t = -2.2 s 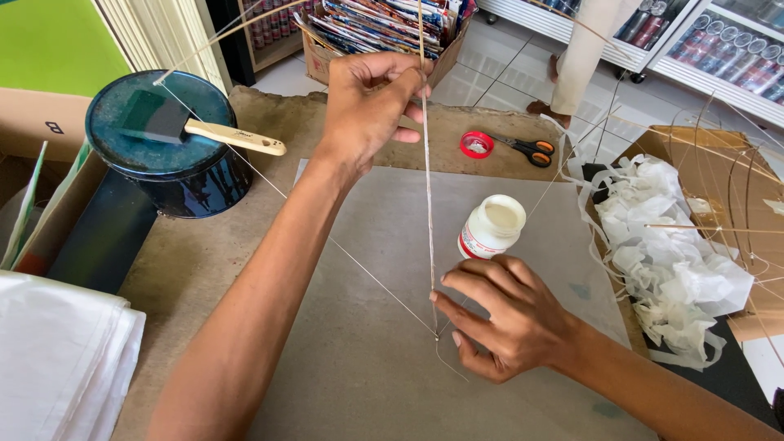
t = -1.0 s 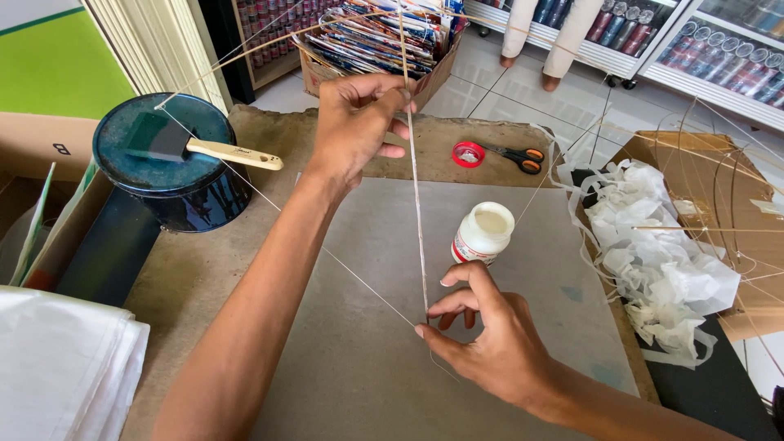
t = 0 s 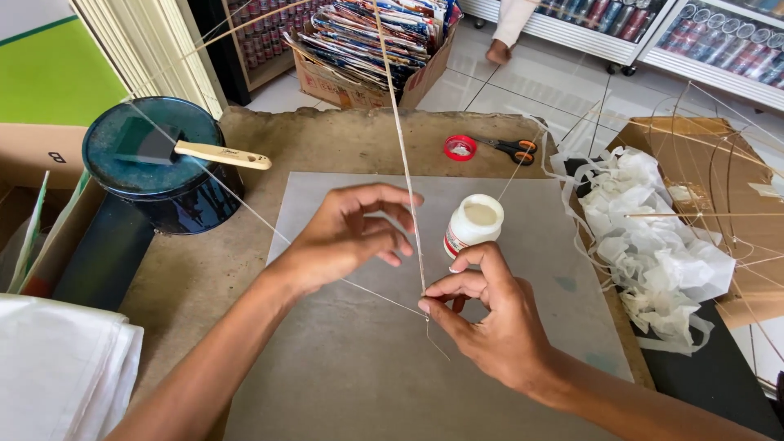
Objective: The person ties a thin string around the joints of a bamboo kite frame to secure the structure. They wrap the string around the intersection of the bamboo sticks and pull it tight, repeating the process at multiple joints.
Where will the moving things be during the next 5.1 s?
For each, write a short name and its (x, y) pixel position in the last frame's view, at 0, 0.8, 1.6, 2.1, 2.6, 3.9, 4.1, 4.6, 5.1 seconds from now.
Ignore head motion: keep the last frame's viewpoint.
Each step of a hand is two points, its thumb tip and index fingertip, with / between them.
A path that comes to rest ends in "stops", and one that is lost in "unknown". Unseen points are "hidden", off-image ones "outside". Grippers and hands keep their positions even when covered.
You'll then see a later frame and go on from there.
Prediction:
bamboo kite frame with string: (399, 132) (407, 130) (406, 131) (407, 126) (412, 125) (411, 134) (412, 133) (413, 133) (415, 143)
left hand: (396, 245)/(423, 209) (411, 268)/(433, 230) (406, 266)/(426, 230) (406, 267)/(427, 232) (412, 270)/(431, 237) (411, 267)/(428, 232) stops
right hand: (421, 307)/(458, 279) (415, 313)/(450, 276) (469, 284)/(462, 254) (469, 245)/(477, 211) (450, 239)/(466, 228) (447, 324)/(417, 298) (451, 319)/(416, 291) (449, 329)/(413, 300) (448, 336)/(419, 314)

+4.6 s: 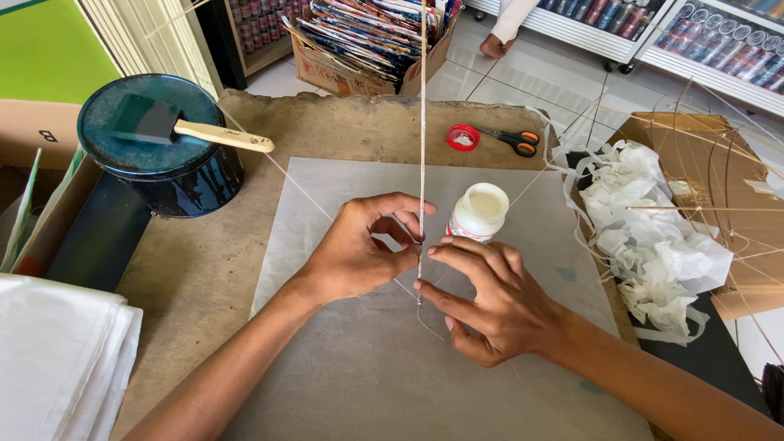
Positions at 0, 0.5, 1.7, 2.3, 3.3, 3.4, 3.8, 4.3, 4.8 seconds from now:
bamboo kite frame with string: (423, 118) (425, 128) (424, 128) (421, 127) (426, 110) (431, 114) (442, 144) (448, 160) (452, 170)
left hand: (417, 252)/(437, 216) (422, 252)/(437, 217) (412, 254)/(434, 218) (412, 254)/(432, 217) (417, 263)/(438, 225) (421, 271)/(440, 232) (428, 316)/(452, 284) (428, 322)/(453, 291) (411, 319)/(425, 252)
right hand: (454, 316)/(418, 287) (453, 323)/(424, 301) (451, 325)/(420, 298) (454, 324)/(419, 298) (484, 224)/(469, 193) (484, 203)/(480, 157) (475, 110)/(508, 62) (450, 136)/(487, 86) (450, 144)/(493, 92)

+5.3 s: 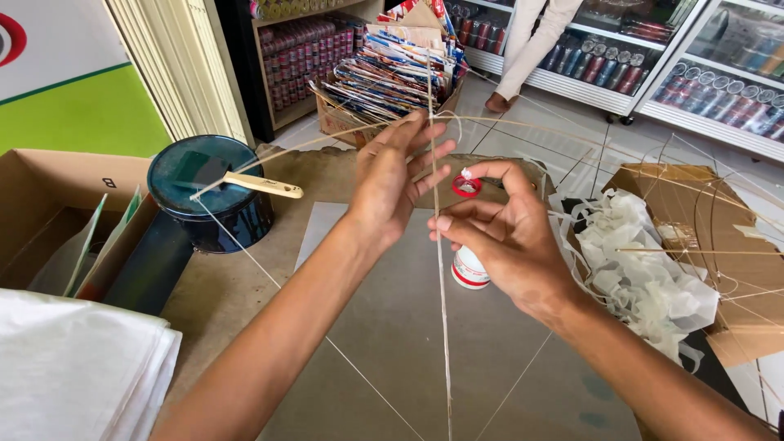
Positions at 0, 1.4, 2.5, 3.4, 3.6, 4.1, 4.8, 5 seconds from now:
bamboo kite frame with string: (439, 239) (432, 248) (432, 244) (432, 245) (434, 246) (435, 247) (422, 249) (404, 252)
left hand: (422, 114)/(427, 120) (407, 125)/(421, 109) (409, 124)/(434, 122) (408, 126)/(435, 143) (411, 126)/(428, 111) (411, 126)/(428, 110) (399, 121)/(415, 108) (381, 118)/(403, 112)
right hand: (438, 226)/(462, 179) (476, 240)/(433, 223) (477, 192)/(423, 153) (474, 184)/(435, 155) (484, 188)/(428, 151) (484, 188)/(427, 152) (532, 195)/(508, 155) (555, 215)/(528, 165)

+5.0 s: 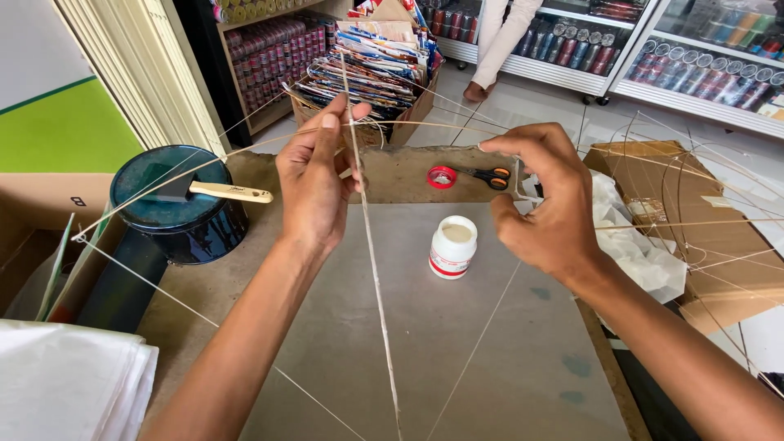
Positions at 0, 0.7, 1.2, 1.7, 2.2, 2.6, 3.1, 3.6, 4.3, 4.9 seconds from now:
bamboo kite frame with string: (371, 247) (327, 279) (326, 277) (341, 278) stops
left hand: (335, 115)/(359, 108) (297, 165)/(310, 147) (299, 164)/(312, 146) (314, 161)/(326, 145) (321, 163)/(334, 146) (319, 163)/(334, 147) (318, 164)/(333, 149) (318, 166)/(333, 152) (342, 175)/(319, 213) (442, 170)/(450, 182)
right hand: (514, 199)/(483, 151) (458, 264)/(455, 246) (452, 257)/(453, 241) (451, 262)/(457, 238) (442, 264)/(453, 243) (440, 264)/(454, 243) (440, 264)/(452, 241) (477, 202)/(475, 172) (476, 177)/(481, 148) (478, 184)/(491, 147)

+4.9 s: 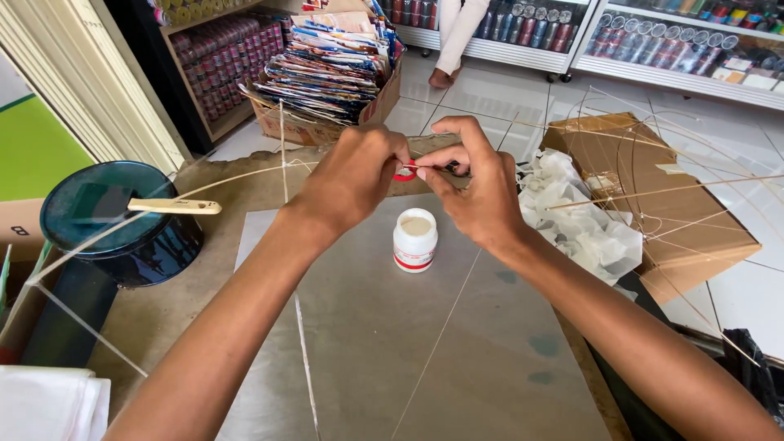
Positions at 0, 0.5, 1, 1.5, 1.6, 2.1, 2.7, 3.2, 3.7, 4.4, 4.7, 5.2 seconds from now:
bamboo kite frame with string: (295, 284) (281, 272) (256, 280) (256, 274) (254, 274) (250, 279) (252, 283) (273, 294) (296, 290) (339, 281) (355, 277) (385, 282)
left hand: (389, 161)/(398, 172) (393, 165)/(405, 172) (364, 167)/(383, 168) (365, 167)/(380, 168) (362, 168)/(379, 167) (356, 168)/(374, 167) (357, 169)/(378, 166) (383, 173)/(398, 179) (394, 169)/(396, 185) (280, 137)/(312, 122) (241, 183)/(274, 160) (301, 169)/(319, 164)
right hand: (425, 171)/(432, 133) (489, 201)/(492, 182) (474, 207)/(477, 186) (467, 210)/(466, 184) (468, 211)/(470, 185) (474, 215)/(482, 195) (479, 223)/(481, 206) (450, 217)/(441, 179) (431, 189)/(427, 144) (451, 182)/(459, 139) (467, 184)/(474, 142) (502, 192)/(508, 151)

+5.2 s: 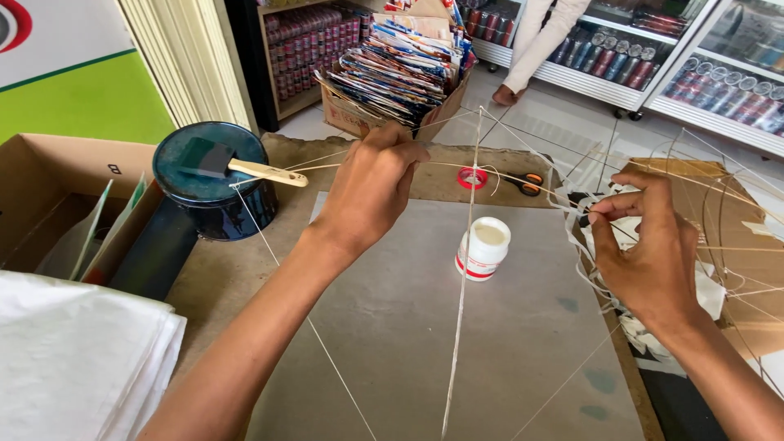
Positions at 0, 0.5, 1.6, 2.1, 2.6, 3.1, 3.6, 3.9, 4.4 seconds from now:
bamboo kite frame with string: (463, 284) (478, 286) (481, 287) (489, 287) (490, 291) (490, 291) (495, 281) (506, 280) (539, 279)
left hand: (405, 161)/(423, 159) (432, 169)/(446, 165) (424, 178)/(446, 169) (426, 177)/(448, 169) (426, 177)/(449, 170) (429, 178)/(449, 172) (432, 175)/(439, 170) (384, 163)/(391, 148) (354, 172)/(347, 173)
right hand: (601, 220)/(617, 180) (493, 264)/(497, 229) (501, 267)/(506, 232) (475, 264)/(481, 240) (469, 266)/(478, 241) (518, 229)/(517, 202) (469, 184)/(471, 153) (484, 182)/(486, 145) (518, 179)/(525, 149)

